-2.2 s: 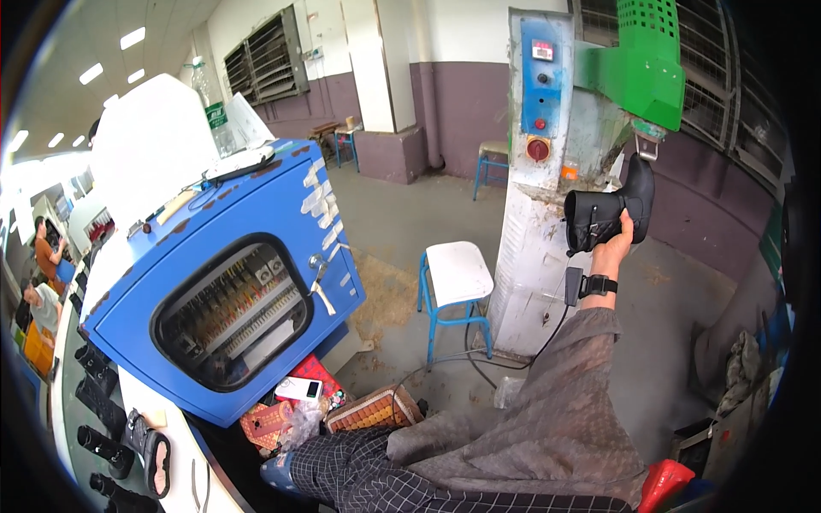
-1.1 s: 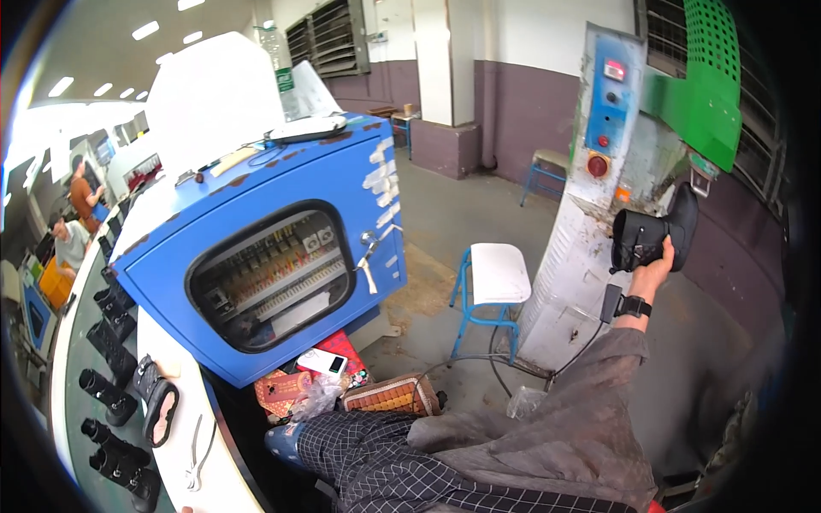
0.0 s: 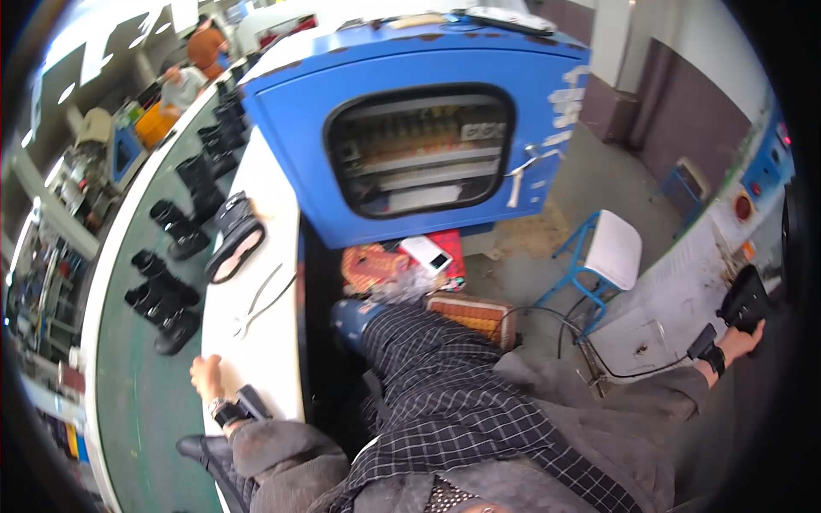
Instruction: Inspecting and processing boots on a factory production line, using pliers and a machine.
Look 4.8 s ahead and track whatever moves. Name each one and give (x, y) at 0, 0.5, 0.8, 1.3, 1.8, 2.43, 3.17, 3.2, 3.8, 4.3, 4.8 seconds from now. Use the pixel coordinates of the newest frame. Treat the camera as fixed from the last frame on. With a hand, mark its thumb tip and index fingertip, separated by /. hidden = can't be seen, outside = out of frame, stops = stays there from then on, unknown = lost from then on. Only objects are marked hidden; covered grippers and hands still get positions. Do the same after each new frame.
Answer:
black buckled boot with black sole: (747, 301) (748, 299) (746, 299) (746, 296) (600, 283) (312, 313) (334, 319) (333, 319) (313, 299) (289, 287) (297, 297)
left hand: (217, 358)/(206, 358) (218, 357)/(202, 356) (219, 358)/(203, 357) (218, 358)/(202, 356) (217, 348)/(197, 351) (277, 310)/(265, 288) (282, 343)/(300, 339) (285, 345)/(305, 339) (305, 345)/(317, 335) (300, 343)/(304, 332) (291, 343)/(304, 336)
right hand: (757, 322)/(757, 312) (762, 318)/(763, 310) (763, 315)/(763, 307) (754, 314)/(760, 307) (615, 263)/(586, 265) (330, 290)/(322, 316) (347, 334)/(316, 325) (346, 336)/(317, 326) (319, 330)/(305, 315) (286, 313)/(280, 308) (297, 310)/(278, 311)

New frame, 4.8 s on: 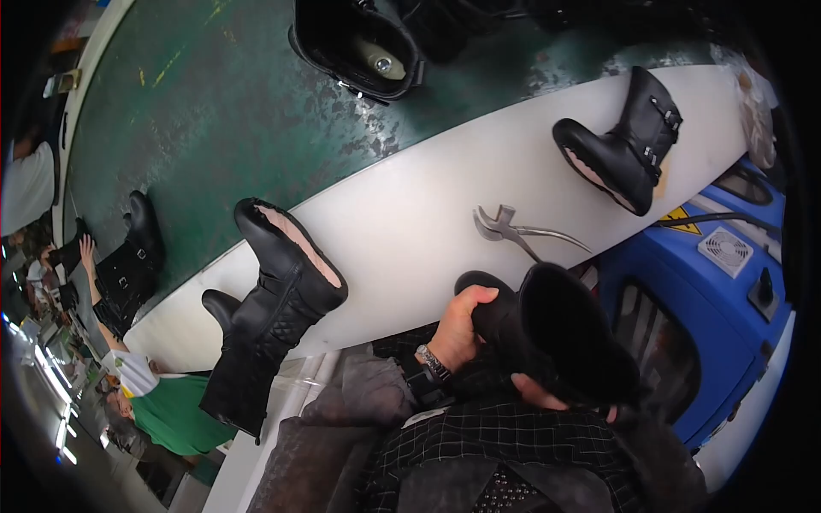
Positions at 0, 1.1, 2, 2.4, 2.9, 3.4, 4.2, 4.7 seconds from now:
black buckled boot with black sole: (545, 333) (571, 308) (540, 295) (550, 310) (508, 321) (488, 329) (485, 341) (526, 295)
left hand: (490, 286)/(501, 293) (494, 285)/(504, 295) (484, 275)/(513, 292) (485, 268)/(509, 282) (460, 299)/(458, 260) (449, 394)/(406, 338) (438, 338)/(384, 298) (437, 274)/(416, 252)
right hand: (528, 379)/(529, 326) (549, 365)/(546, 319) (505, 373)/(511, 332) (518, 377)/(511, 337) (521, 310)/(531, 294) (489, 283)/(492, 246) (489, 328)/(505, 314) (515, 353)/(530, 296)

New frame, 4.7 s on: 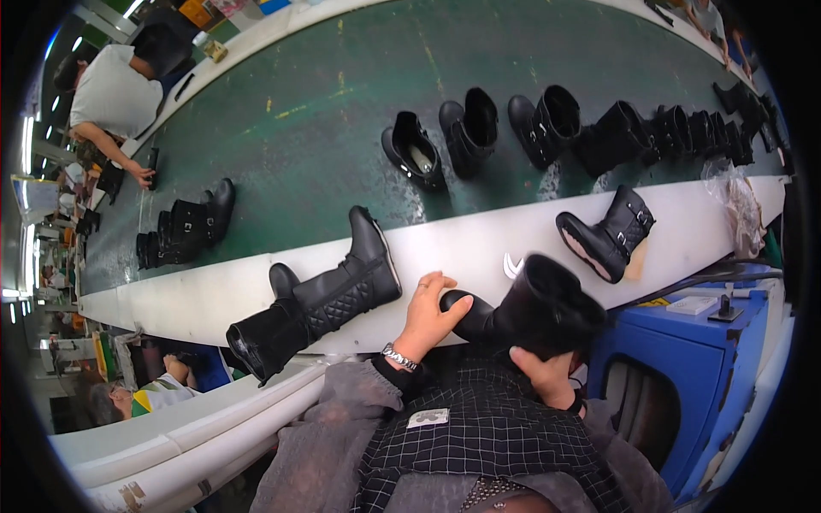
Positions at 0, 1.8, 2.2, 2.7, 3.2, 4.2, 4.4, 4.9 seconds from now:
black buckled boot with black sole: (526, 314) (485, 377) (480, 386) (471, 385) (465, 361) (459, 359) stops
metal lasting pliers: (528, 283) (528, 283) (528, 283) (528, 283) (533, 281) (532, 332) (493, 339) (524, 349)
left hand: (468, 295)/(456, 280) (474, 376)/(445, 342) (469, 390)/(455, 366) (476, 358)/(469, 339) (479, 327)/(471, 306) (474, 324)/(462, 303) (468, 325)/(455, 302) (474, 327)/(462, 306)
right hand: (514, 354)/(529, 310) (493, 349)/(504, 358) (485, 359)/(491, 367) (503, 328)/(526, 304) (551, 310)/(551, 292) (544, 376)/(529, 335) (535, 370)/(513, 334) (547, 388)/(526, 355)

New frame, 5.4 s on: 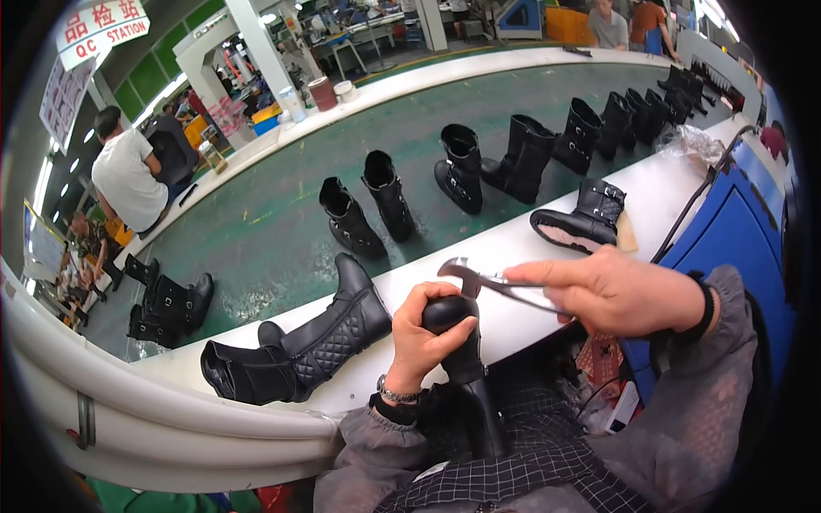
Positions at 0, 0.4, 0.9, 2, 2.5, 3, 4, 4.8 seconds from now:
metal lasting pliers: (500, 285) (521, 275) (539, 202) (546, 237) (561, 231) (523, 290) (531, 278) (532, 264)
left hand: (475, 321)/(456, 293) (473, 321)/(455, 293) (476, 324)/(459, 296) (456, 319)/(441, 295) (459, 323)/(442, 298) (472, 322)/(458, 295) (499, 331)/(488, 300) (471, 322)/(458, 292)
right hand: (555, 297)/(510, 268) (563, 290)/(521, 263) (581, 274)/(539, 234) (566, 310)/(540, 259) (569, 313)/(547, 253) (557, 330)/(532, 282) (558, 279)/(525, 264) (574, 285)/(539, 257)

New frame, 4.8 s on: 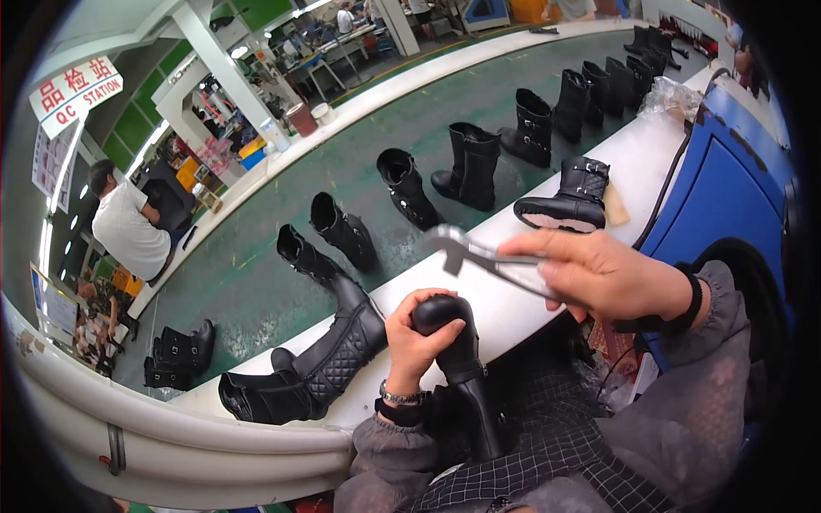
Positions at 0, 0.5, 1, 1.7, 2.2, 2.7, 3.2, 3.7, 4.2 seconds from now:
black buckled boot with black sole: (462, 368) (462, 366) (447, 360) (455, 365) (457, 370) (449, 363) (445, 356) (455, 351) (480, 365)
metal lasting pliers: (491, 262) (501, 239) (515, 276) (532, 223) (486, 223) (482, 291) (564, 254) (564, 264) (564, 264)
left hand: (463, 322)/(446, 294) (459, 322)/(444, 295) (427, 309)/(399, 284) (437, 322)/(421, 294) (443, 328)/(432, 299) (436, 315)/(398, 276) (426, 307)/(406, 279) (431, 302)/(410, 283) (425, 340)/(397, 317)
right hand: (549, 273)/(511, 250) (554, 263)/(520, 235) (545, 287)/(523, 272) (578, 264)/(549, 227) (540, 268)/(504, 233) (522, 301)/(493, 282) (585, 281)/(579, 259) (517, 363)/(510, 316) (488, 342)/(478, 319)

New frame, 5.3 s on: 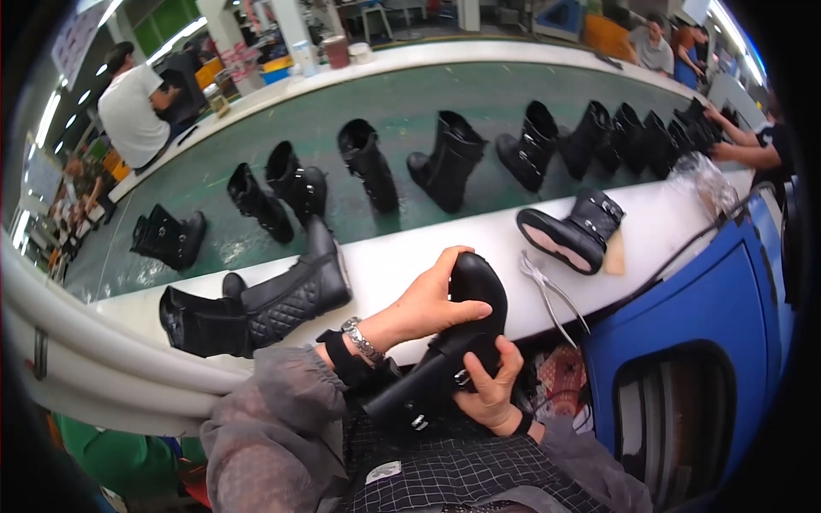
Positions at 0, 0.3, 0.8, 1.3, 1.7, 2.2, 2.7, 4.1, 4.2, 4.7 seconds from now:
black buckled boot with black sole: (455, 353) (442, 373) (439, 376) (436, 378) (406, 349) (409, 335) (415, 327) stops
metal lasting pliers: (546, 289) (546, 289) (546, 289) (546, 289) (546, 289) (542, 283) (549, 297) (531, 291) (559, 280) (514, 305)
left hand: (488, 308)/(473, 252) (487, 352)/(496, 304) (464, 348)/(463, 299) (399, 358)/(385, 294) (473, 352)/(448, 298) (465, 365)/(471, 311) (464, 364)/(468, 308) stops
right hand: (457, 379)/(462, 358) (448, 398)/(457, 378) (457, 402)/(491, 351) (463, 394)/(454, 368) (443, 409)/(446, 400) (564, 333)/(562, 292) (569, 332)/(559, 295) (555, 342)/(539, 301) (555, 338)/(540, 299) (538, 343)/(520, 305)

